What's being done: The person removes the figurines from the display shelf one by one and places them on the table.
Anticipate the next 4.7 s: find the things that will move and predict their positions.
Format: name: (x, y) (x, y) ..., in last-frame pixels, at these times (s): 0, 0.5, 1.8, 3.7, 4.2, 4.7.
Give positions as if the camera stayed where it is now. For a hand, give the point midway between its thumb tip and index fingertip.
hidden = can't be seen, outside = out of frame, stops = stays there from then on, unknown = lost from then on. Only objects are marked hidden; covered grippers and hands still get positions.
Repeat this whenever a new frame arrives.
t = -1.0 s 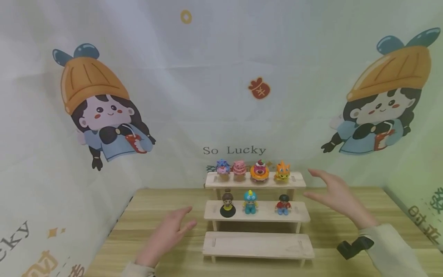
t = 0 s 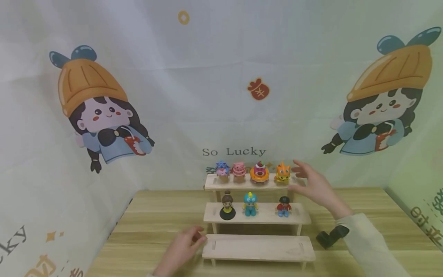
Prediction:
orange spiky-haired figurine: (282, 174) (282, 174) (284, 173) (295, 269) outside outside
right hand: (280, 170) (273, 172) (276, 170) (286, 259) (287, 274) (286, 270)

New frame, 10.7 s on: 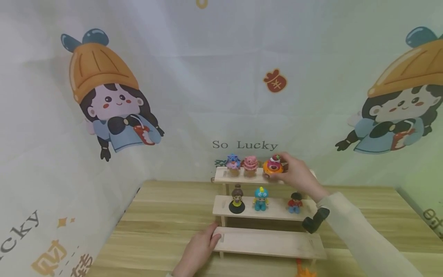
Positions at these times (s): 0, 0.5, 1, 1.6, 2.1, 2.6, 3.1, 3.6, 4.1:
pink bear figurine in orange ring: (274, 166) (279, 171) (281, 180) (283, 202) (282, 231) (281, 258) (279, 273) stops
right hand: (263, 164) (269, 168) (270, 177) (272, 198) (272, 224) (269, 250) (269, 265) stops

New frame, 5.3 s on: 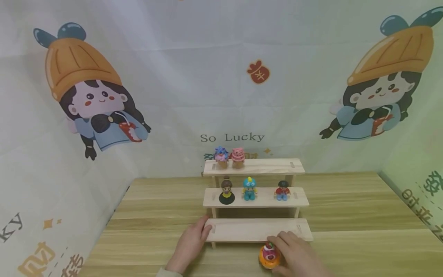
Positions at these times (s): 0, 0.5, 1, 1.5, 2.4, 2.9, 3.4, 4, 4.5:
right hand: (260, 247) (260, 250) (260, 246) (260, 220) (244, 158) (231, 152) stops

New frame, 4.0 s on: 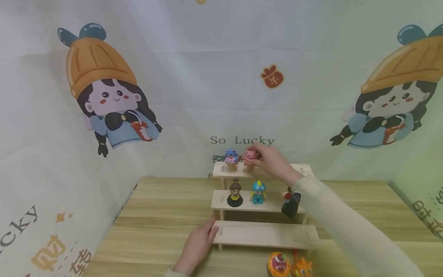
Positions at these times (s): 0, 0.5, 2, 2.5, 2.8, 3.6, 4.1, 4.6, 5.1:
pink ice cream cone figurine: (251, 158) (253, 158) (259, 219) (255, 243) (253, 251) (252, 260) (253, 262) stops
right hand: (240, 155) (242, 157) (249, 213) (245, 236) (243, 242) (241, 252) (242, 254) (242, 252) (241, 232)

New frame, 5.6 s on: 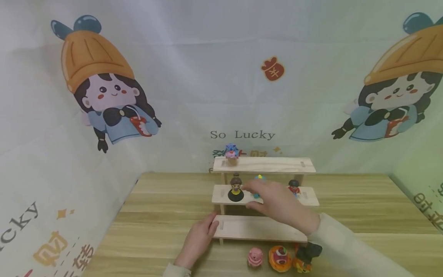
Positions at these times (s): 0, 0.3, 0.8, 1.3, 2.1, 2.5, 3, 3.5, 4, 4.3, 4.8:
blue ice cream cone figurine: (232, 153) (232, 153) (232, 153) (231, 152) (232, 153) (232, 153) (231, 159) (228, 179) (228, 204) (227, 220) (229, 241)
right hand: (237, 193) (236, 173) (230, 153) (225, 148) (224, 151) (224, 151) (224, 156) (221, 175) (220, 198) (220, 214) (224, 234)

